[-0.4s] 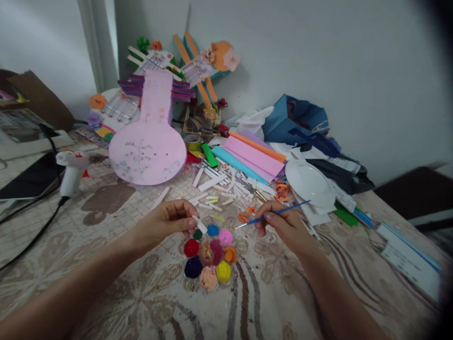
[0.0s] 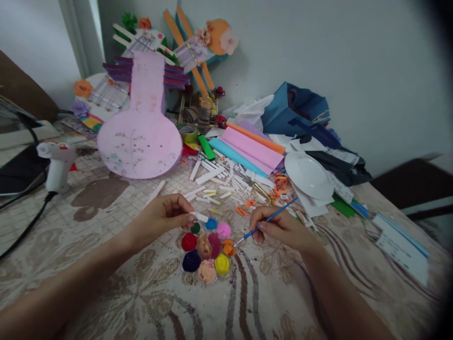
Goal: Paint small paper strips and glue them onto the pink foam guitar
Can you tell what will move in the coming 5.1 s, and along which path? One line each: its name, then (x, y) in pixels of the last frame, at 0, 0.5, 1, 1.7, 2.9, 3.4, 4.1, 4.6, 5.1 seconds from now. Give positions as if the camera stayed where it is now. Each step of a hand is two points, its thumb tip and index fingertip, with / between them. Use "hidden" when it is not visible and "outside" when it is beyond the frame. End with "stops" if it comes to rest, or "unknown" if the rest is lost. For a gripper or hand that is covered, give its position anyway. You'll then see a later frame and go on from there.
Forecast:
blue paintbrush: (265, 222) (256, 230) (257, 231) (270, 219) (242, 225) (246, 227) (229, 244) (229, 248) (233, 245)
small white paper strip: (199, 216) (201, 219) (202, 221) (200, 214) (210, 227) (194, 191) (186, 202) (187, 204) (190, 204)
left hand: (198, 218)/(191, 216) (200, 223)/(193, 219) (200, 225)/(192, 221) (195, 218)/(196, 215) (197, 230)/(201, 231) (186, 198)/(186, 200) (178, 207)/(182, 209) stops
right hand: (256, 225)/(252, 232) (249, 236)/(243, 243) (250, 237)/(246, 244) (264, 215)/(250, 209) (225, 230)/(220, 222) (237, 220)/(222, 203) (222, 241)/(207, 230) (224, 242)/(208, 231) (226, 244)/(211, 231)

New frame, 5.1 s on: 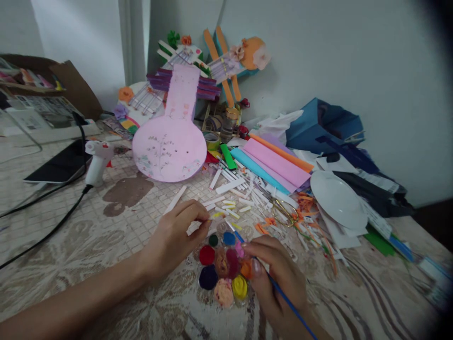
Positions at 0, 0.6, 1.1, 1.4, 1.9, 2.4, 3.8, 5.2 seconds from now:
blue paintbrush: (265, 273) (266, 274) (265, 273) (260, 275) (279, 258) (259, 233) (256, 234) (256, 234)
small white paper strip: (215, 216) (215, 217) (215, 216) (216, 216) (216, 216) (217, 218) (218, 224) (217, 227)
gold-handled scissors: (279, 205) (279, 205) (279, 205) (279, 205) (279, 205) (279, 205) (258, 247) (256, 242)
left hand: (203, 220)/(208, 224) (203, 221)/(208, 225) (203, 222)/(208, 225) (204, 221)/(208, 224) (204, 220)/(207, 223) (206, 222)/(207, 224) (209, 225)/(212, 227) (208, 231)/(211, 233)
right hand: (254, 268)/(241, 251) (255, 266)/(243, 251) (255, 267)/(243, 251) (254, 270)/(240, 255) (267, 249)/(255, 235) (260, 232)/(246, 219) (259, 260)/(267, 240) (257, 248)/(271, 240)

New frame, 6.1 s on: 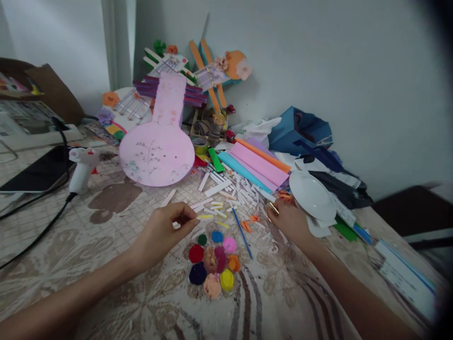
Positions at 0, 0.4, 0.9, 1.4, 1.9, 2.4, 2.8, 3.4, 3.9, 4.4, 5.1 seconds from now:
blue paintbrush: (241, 230) (241, 230) (241, 230) (241, 228) (249, 240) (252, 262) (248, 268) stops
right hand: (270, 208)/(276, 211) (274, 209)/(279, 213) (245, 224)/(247, 228) (240, 219)/(241, 225) (248, 232)/(242, 226) (247, 265)/(236, 256) (241, 267)/(229, 257) (239, 265)/(227, 256) stops

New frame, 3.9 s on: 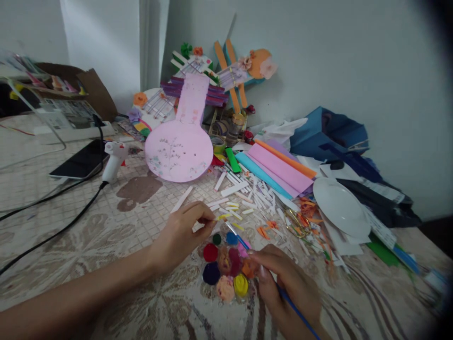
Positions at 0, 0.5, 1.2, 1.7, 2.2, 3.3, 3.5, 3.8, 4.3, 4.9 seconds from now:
blue paintbrush: (270, 275) (269, 275) (267, 275) (273, 273) (279, 273) (289, 268) (284, 270) (294, 271) (285, 272) (278, 273)
right hand: (259, 271)/(248, 257) (257, 268)/(246, 255) (259, 269)/(247, 256) (260, 268)/(247, 257) (263, 265)/(250, 254) (266, 260)/(256, 248) (266, 260)/(255, 249) (271, 258)/(260, 246) (267, 264)/(256, 252) (261, 266)/(249, 253)

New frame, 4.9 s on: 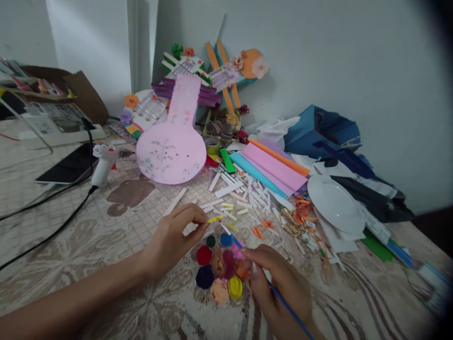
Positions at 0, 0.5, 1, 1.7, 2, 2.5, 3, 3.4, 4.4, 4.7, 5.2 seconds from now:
blue paintbrush: (264, 278) (261, 278) (263, 276) (284, 263) (290, 268) (289, 271) (292, 264) (294, 267) (293, 265) (294, 267) (275, 274)
small white paper strip: (214, 219) (215, 220) (215, 220) (212, 209) (213, 212) (215, 217) stops
left hand: (203, 223)/(206, 227) (203, 223)/(205, 228) (202, 223)/(206, 227) (206, 215)/(203, 220) (211, 216)/(204, 221) stops
right hand: (253, 269)/(241, 256) (252, 271)/(238, 259) (254, 266)/(241, 255) (281, 262)/(259, 244) (277, 260)/(264, 245) (274, 260)/(261, 244) (279, 257)/(264, 245) (277, 257)/(264, 244) (278, 257)/(263, 244) (278, 259)/(264, 246) (262, 267)/(251, 253)

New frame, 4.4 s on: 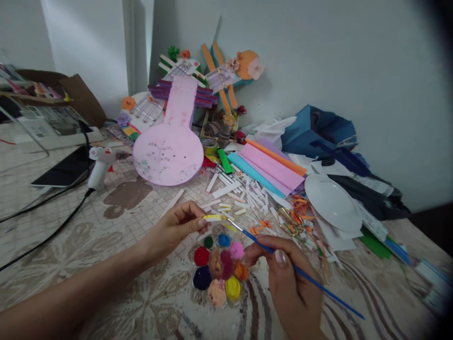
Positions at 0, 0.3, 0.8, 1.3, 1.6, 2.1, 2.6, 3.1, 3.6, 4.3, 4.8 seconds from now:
blue paintbrush: (288, 264) (289, 266) (270, 273) (277, 273) (267, 275) (263, 276) (290, 254) (286, 253) (287, 257) (289, 260) (285, 274)
small white paper strip: (212, 217) (212, 217) (212, 216) (213, 216) (212, 216) (211, 215) (212, 224) (212, 226) (212, 226) (212, 223) (213, 219)
left hand: (208, 222)/(202, 223) (208, 221)/(202, 223) (208, 220)/(202, 225) (208, 221)/(203, 225) (208, 221)/(202, 226) (207, 221)/(202, 226) (207, 229)/(205, 230) (206, 231)/(204, 231) (206, 229)/(203, 232) (207, 228)/(202, 230) (208, 223)/(201, 227)
right hand: (274, 256)/(259, 243) (274, 258)/(260, 245) (258, 267)/(246, 253) (262, 264)/(249, 250) (256, 271)/(244, 255) (255, 275)/(243, 257) (282, 248)/(270, 244) (278, 247)/(265, 246) (278, 250)/(264, 246) (276, 252)/(264, 244) (272, 265)/(257, 256)

